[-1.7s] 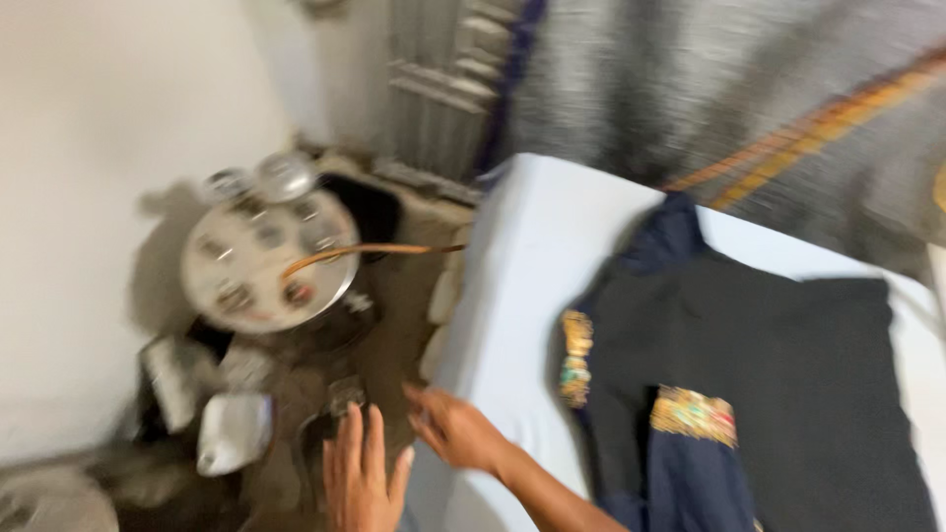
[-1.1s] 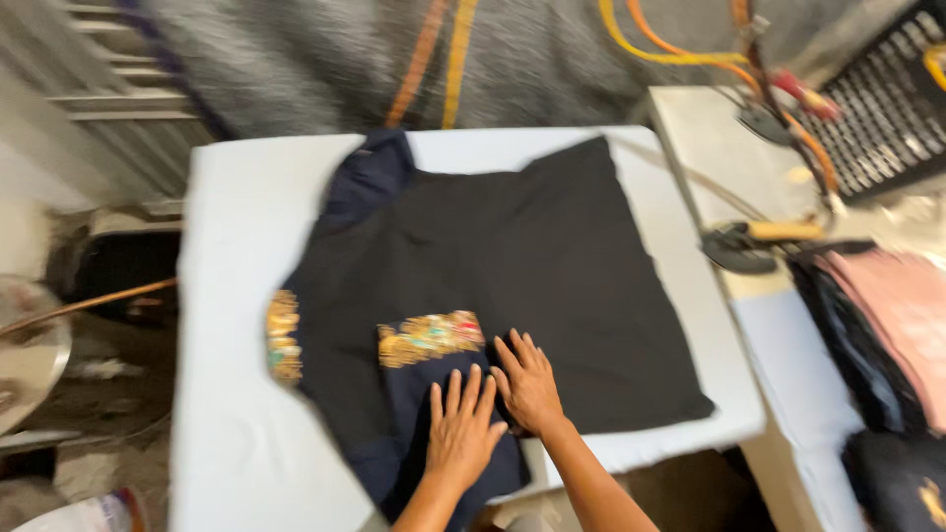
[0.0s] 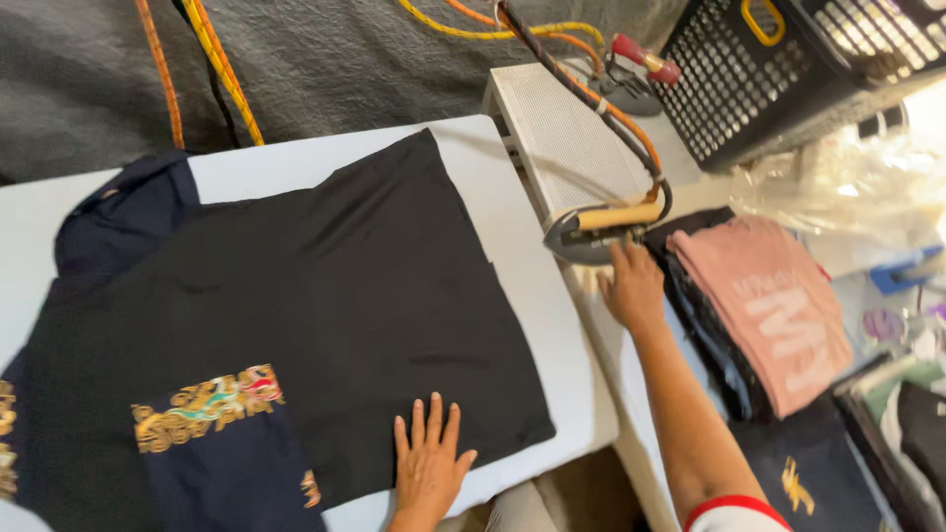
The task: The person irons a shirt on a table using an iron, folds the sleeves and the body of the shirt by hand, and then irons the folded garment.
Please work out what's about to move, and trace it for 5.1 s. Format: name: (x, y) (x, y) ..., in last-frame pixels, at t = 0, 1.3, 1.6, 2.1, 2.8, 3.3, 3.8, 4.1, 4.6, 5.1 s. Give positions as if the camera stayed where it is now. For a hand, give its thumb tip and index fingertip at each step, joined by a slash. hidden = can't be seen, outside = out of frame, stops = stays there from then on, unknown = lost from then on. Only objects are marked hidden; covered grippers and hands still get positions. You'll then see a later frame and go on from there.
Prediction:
steam iron with pale wooden handle: (600, 231) (421, 442) outside outside outside outside outside outside outside outside
left hand: (473, 453)/(453, 403) outside outside outside outside outside outside outside outside outside
right hand: (598, 278)/(611, 246) (404, 440)/(403, 413) outside outside outside outside outside outside outside outside

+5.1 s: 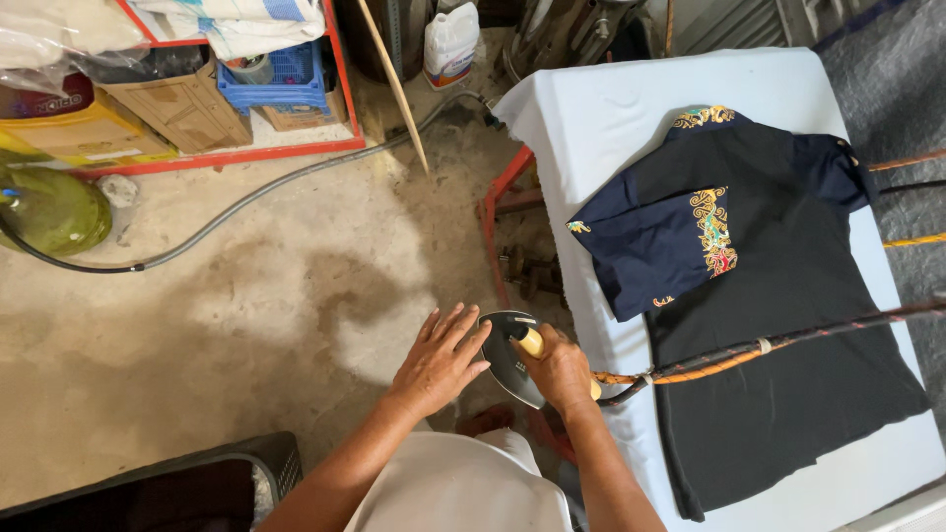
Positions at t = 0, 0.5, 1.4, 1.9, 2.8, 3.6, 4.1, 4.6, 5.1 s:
black shirt with patterned navy sleeves: (757, 281) (757, 281) (757, 281) (757, 281) (757, 281) (757, 281) (757, 281) (757, 281) (761, 319)
steam iron with pale wooden handle: (522, 356) (522, 359) (523, 359) (573, 387) outside outside (713, 394) (706, 387) (730, 470)
left hand: (487, 366)/(487, 323) (488, 369)/(488, 327) (487, 366)/(489, 325) (538, 369)/(554, 330) (661, 497)/(683, 477) (639, 367)/(665, 339) (624, 299)/(628, 289) (617, 289)/(616, 275) (663, 303)/(662, 265)
right hand: (514, 343)/(534, 337) (519, 344)/(534, 337) (511, 346)/(532, 338) (559, 401)/(574, 378) outside outside (715, 376)/(733, 380) (716, 381)/(734, 385) (750, 444)/(764, 465)

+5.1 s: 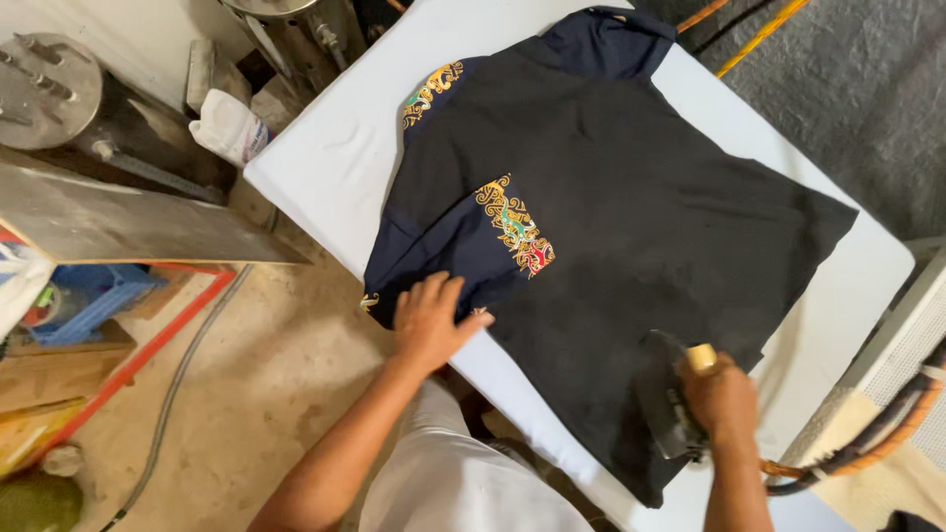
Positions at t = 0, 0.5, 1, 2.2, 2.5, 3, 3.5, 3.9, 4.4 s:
black shirt with patterned navy sleeves: (599, 244) (599, 222) (600, 233) (625, 220) (625, 220) (648, 203) (670, 208) (630, 220) (603, 200)
steam iron with pale wooden handle: (680, 395) (613, 363) (619, 339) (716, 367) (732, 324) (864, 262) (916, 241) (743, 204) (650, 142)
left hand: (481, 317)/(455, 283) (325, 384)/(322, 373) (413, 261)/(393, 275) (590, 198)/(600, 173) (728, 155)/(749, 128) (769, 130)/(758, 111) (744, 131)/(752, 107) (590, 52)/(570, 10) (533, 66)/(513, 49)
right hand: (681, 358)/(711, 364) (604, 334)/(631, 341) (615, 305)/(640, 306) (723, 359)/(744, 344) (729, 315)/(751, 308) (878, 240)/(897, 250) outside (748, 189)/(771, 183) (649, 128)/(666, 114)

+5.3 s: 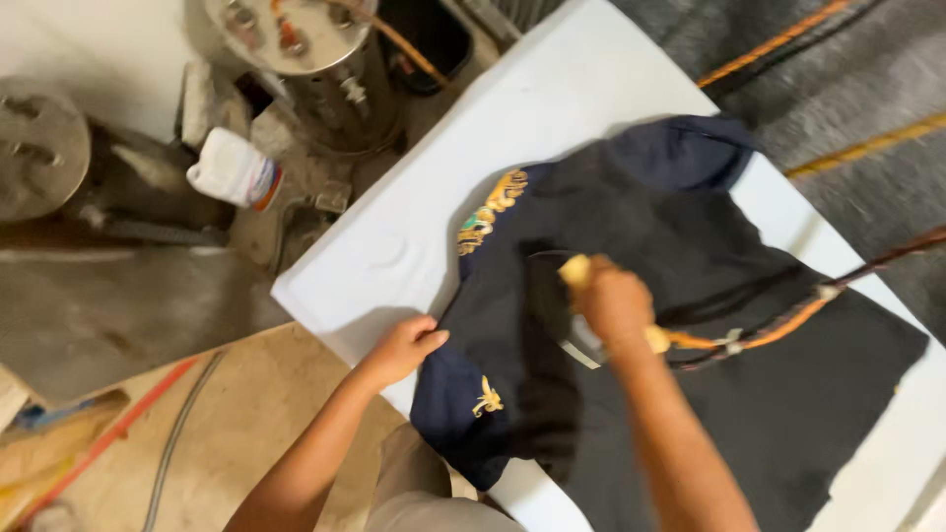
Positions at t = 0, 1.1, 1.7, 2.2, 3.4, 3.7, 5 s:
black shirt with patterned navy sleeves: (650, 303) (660, 346) (644, 309) (690, 350) (690, 350) (690, 350) (713, 369)
steam iron with pale wooden handle: (573, 303) (711, 502) (650, 481) outside outside outside outside
left hand: (446, 339)/(430, 347) (427, 341)/(413, 346) (433, 331)/(413, 337) (583, 450)/(599, 423) outside/(627, 519) outside/(641, 515) (610, 508)/(605, 505)
right hand: (576, 282)/(594, 275) (714, 469)/(739, 463) (635, 476)/(648, 452) outside outside (918, 502)/(936, 530) (570, 494)/(592, 467)

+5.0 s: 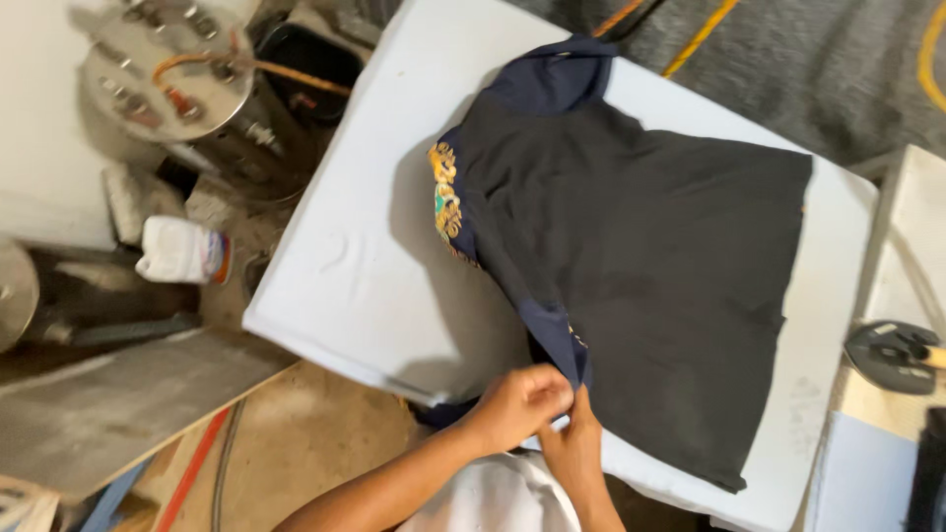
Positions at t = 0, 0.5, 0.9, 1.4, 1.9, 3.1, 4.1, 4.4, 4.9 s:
black shirt with patterned navy sleeves: (621, 251) (638, 230) (691, 59) (608, 231) (537, 220) (571, 209) (581, 207) stops
steam iron with pale wooden handle: (897, 356) (897, 356) (897, 356) (897, 356) (897, 356) (897, 356) (897, 356) (914, 348) (727, 374)
left hand: (570, 395)/(569, 397) (494, 262)/(522, 251) outside (520, 332)/(541, 312) (484, 332)/(467, 329) (605, 288)/(596, 281) (663, 471)/(671, 418) (657, 463)/(669, 413) (597, 313)/(603, 282)
right hand: (544, 403)/(557, 374) (643, 389)/(654, 369) outside (825, 404)/(820, 380) (754, 384)/(786, 393) (816, 376)/(817, 384) (888, 360)/(936, 337) (892, 367)/(914, 359) (695, 362)/(714, 357)

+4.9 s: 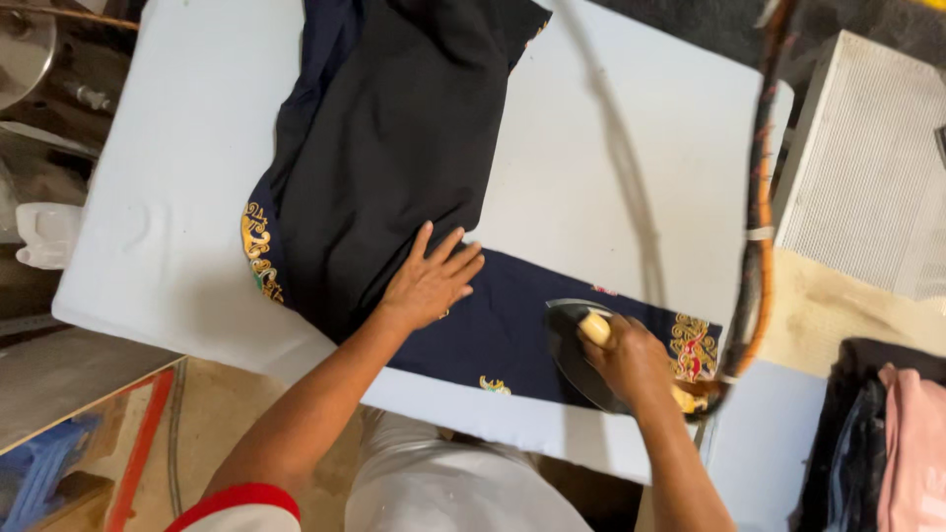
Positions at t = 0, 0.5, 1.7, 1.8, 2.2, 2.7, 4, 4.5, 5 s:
black shirt with patterned navy sleeves: (399, 177) (399, 177) (399, 177) (399, 177) (399, 177) (399, 177) (399, 177) (366, 210) (347, 291)
steam iron with pale wooden handle: (599, 355) (583, 342) (460, 367) (460, 363) (649, 349) (551, 331) (800, 338) (781, 295) (781, 295)
left hand: (471, 287)/(479, 251) (449, 278)/(462, 240) (340, 352)/(349, 321) (342, 351)/(351, 320) (377, 356)/(385, 321) (384, 352)/(389, 317) (456, 386)/(453, 349) (315, 316)/(289, 322) (276, 386)/(274, 374)
right hand: (581, 338)/(606, 330) (583, 318)/(596, 315) (463, 360)/(475, 343) (457, 357)/(467, 342) (656, 317)/(668, 317) (551, 304)/(565, 298) (797, 298)/(830, 327) (588, 248)/(601, 225) (442, 310)/(457, 286)

